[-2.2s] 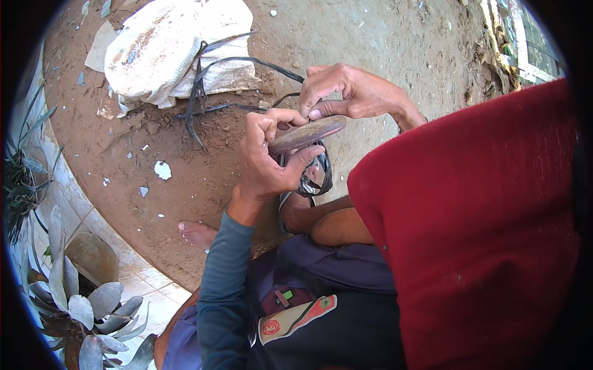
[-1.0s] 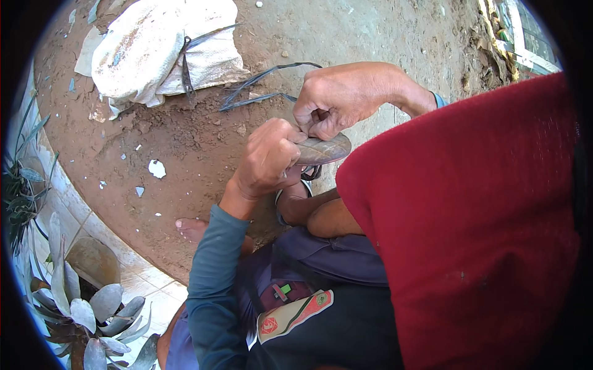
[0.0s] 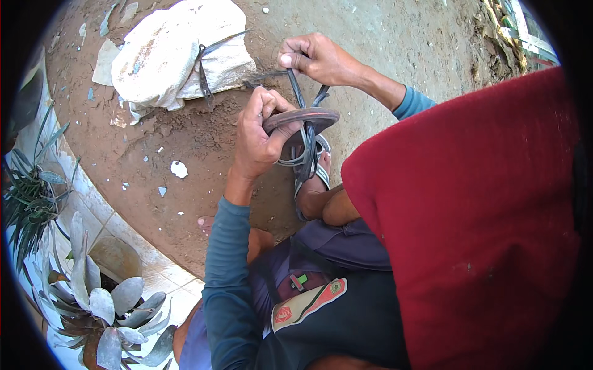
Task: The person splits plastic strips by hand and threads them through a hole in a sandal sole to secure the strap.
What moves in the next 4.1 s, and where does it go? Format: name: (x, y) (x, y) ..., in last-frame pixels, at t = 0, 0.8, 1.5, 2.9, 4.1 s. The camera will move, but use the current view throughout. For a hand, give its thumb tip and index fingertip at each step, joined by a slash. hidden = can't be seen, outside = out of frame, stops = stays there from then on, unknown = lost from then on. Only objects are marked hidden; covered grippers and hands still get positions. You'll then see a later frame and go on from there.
brown flip-flop sandal with striped straps: (300, 127) (264, 125) (260, 151) (258, 124) (261, 120)
bunch of black plastic strips: (296, 85) (265, 73) (277, 78) (272, 47) (270, 42)
left hand: (301, 119)/(276, 114) (250, 104)/(222, 108) (237, 105)/(220, 103) (234, 98)/(212, 105) (245, 95)/(224, 101)
right hand: (276, 61)/(290, 69) (277, 47)/(271, 35) (266, 112)/(252, 103) (261, 86)/(264, 94) (258, 73)/(275, 85)

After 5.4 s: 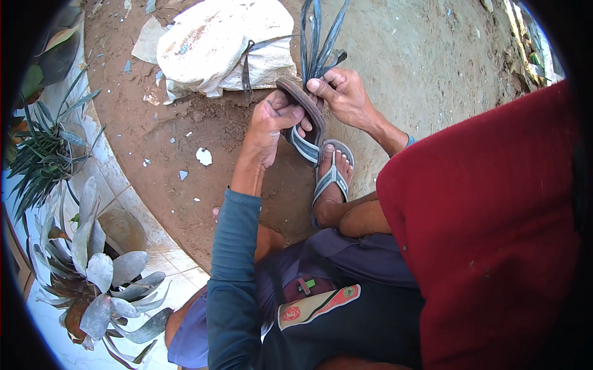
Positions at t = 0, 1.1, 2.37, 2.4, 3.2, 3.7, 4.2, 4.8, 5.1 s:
bunch of black plastic strips: (317, 48) (291, 47) (278, 60) (278, 60) (262, 62) (259, 56) (255, 76) (252, 83) (255, 82)
left hand: (306, 111)/(306, 100) (299, 91)/(275, 80) (290, 85)/(271, 88) (290, 84)/(273, 87) (300, 82)/(284, 88) (291, 80)/(278, 89) (300, 94)/(279, 84) (294, 93)/(274, 78) (298, 94)/(279, 82)
right hand: (305, 81)/(319, 96) (324, 51)/(327, 58) (311, 112)/(313, 102) (312, 111)/(313, 101) (319, 98)/(322, 90) (315, 101)/(318, 93) (317, 105)/(324, 103) (323, 101)/(319, 116) (319, 108)/(314, 126)

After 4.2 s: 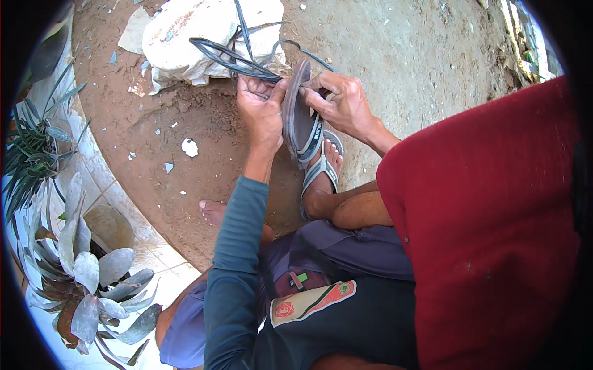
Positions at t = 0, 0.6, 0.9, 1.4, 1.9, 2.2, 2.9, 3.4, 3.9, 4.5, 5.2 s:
brown flip-flop sandal with striped straps: (302, 114) (299, 116) (297, 117) (287, 112) (265, 109) (273, 110) (284, 116) (323, 118) (333, 129) (321, 120) (329, 146)
bunch of black plastic strips: (241, 63) (237, 70) (240, 69) (230, 58) (208, 51) (218, 44) (253, 42) (334, 46) (311, 45) (318, 86) (343, 60)
left hand: (287, 81)/(266, 71) (282, 80)/(260, 65) (285, 80)/(266, 68) (271, 78)/(254, 67) (233, 78)/(218, 83) (240, 80)/(218, 84) (266, 77)/(242, 87) (320, 89)/(283, 84) (325, 101)/(298, 92) (316, 91)/(275, 85) (346, 111)/(338, 95)
right hand: (305, 91)/(312, 90) (311, 87)/(307, 104) (307, 95)/(302, 113) (295, 102)/(298, 112) (290, 136)/(290, 111) (290, 125)/(293, 108) (309, 119)/(309, 107) (318, 66)/(326, 81) (324, 64)/(325, 66) (434, 24)/(424, 36) (365, 34)/(345, 13)

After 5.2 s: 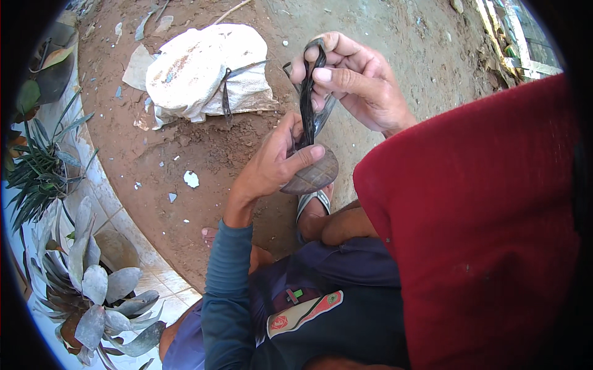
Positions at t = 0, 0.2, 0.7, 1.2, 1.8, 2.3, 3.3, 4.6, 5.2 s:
brown flip-flop sandal with striped straps: (311, 171) (310, 163) (318, 162) (311, 164) (334, 177) (326, 175) (316, 183) (320, 191) (321, 193)
bunch of black plastic strips: (309, 97) (300, 92) (321, 94) (311, 109) (332, 128) (308, 145) (318, 116) (294, 138) (304, 147)
small metal nail: hidden hidden (277, 124) (275, 116) (306, 143) (327, 163) hidden (320, 183) (323, 187)
left hand: (323, 140)/(316, 126) (318, 136)/(315, 111) (299, 125)/(297, 132) (280, 122)/(289, 130) (318, 166)/(315, 160) (308, 178)/(317, 162) (304, 162)/(299, 166) (315, 163)/(303, 177) (317, 164)/(309, 177)
right hand: (324, 73)/(308, 56) (298, 78)/(300, 62) (315, 111)/(316, 104) (310, 112)/(318, 105) (330, 149)/(336, 153) (323, 133)/(295, 118) (323, 148)/(316, 138) (321, 163)/(320, 154) (334, 161)/(337, 148)

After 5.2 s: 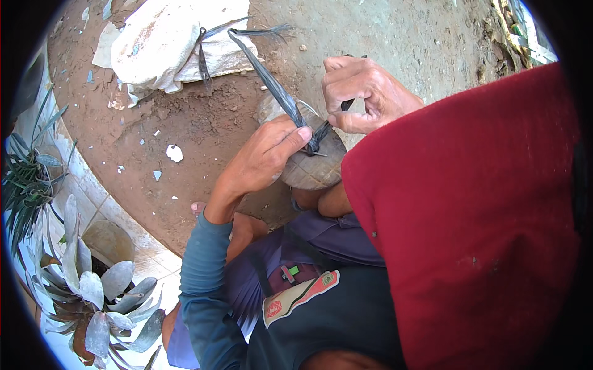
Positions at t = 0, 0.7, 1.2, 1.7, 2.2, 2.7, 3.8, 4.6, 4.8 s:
brown flip-flop sandal with striped straps: (315, 162) (319, 162) (319, 152) (319, 148) (321, 146) (320, 145) (314, 143) (308, 121) (309, 119)
bunch of black plastic strips: (294, 111) (298, 100) (310, 84) (311, 78) (310, 74) (288, 81) (282, 83) (289, 90) (288, 89)
small metal nail: (318, 154) (319, 145) (319, 138) (319, 128) (321, 128) (322, 128) hidden hidden hidden
left hand: (310, 129)/(300, 144) (319, 155)/(305, 148) (313, 139)/(300, 137) (310, 130)/(303, 128) (308, 131)/(305, 122) (307, 130)/(307, 120) (302, 124)/(298, 119) (300, 100)/(295, 93) (293, 99)/(288, 90)
right hand: (330, 127)/(333, 111) (321, 140)/(323, 125) (317, 113)/(328, 108) (316, 108)/(323, 111) (320, 109)/(320, 112) (316, 102)/(316, 98) (310, 105)/(305, 100) (326, 125)/(330, 114) (331, 114)/(331, 108)

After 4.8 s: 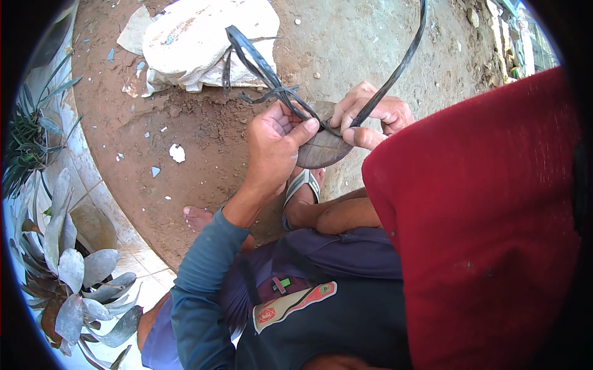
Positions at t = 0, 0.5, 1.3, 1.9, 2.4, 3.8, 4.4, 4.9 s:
brown flip-flop sandal with striped straps: (324, 140) (326, 142) (336, 138) (347, 131) (349, 120) (355, 120) (347, 123) (351, 110)
bunch of black plastic strips: (310, 109) (306, 109) (299, 125) (313, 109) (314, 92) (308, 112) (301, 118) (299, 122)
left hand: (312, 119)/(309, 111) (322, 123)/(325, 115) (320, 129)/(320, 124) (336, 112)/(335, 105) (335, 103)/(336, 99) (337, 100)/(330, 100) stops
right hand: (347, 138)/(347, 133) (349, 147)/(349, 141) (345, 101)/(348, 93) (350, 116)/(352, 108) (356, 109)/(363, 101) (376, 114)/(372, 100) (371, 128)/(362, 118) (375, 111)/(366, 87)

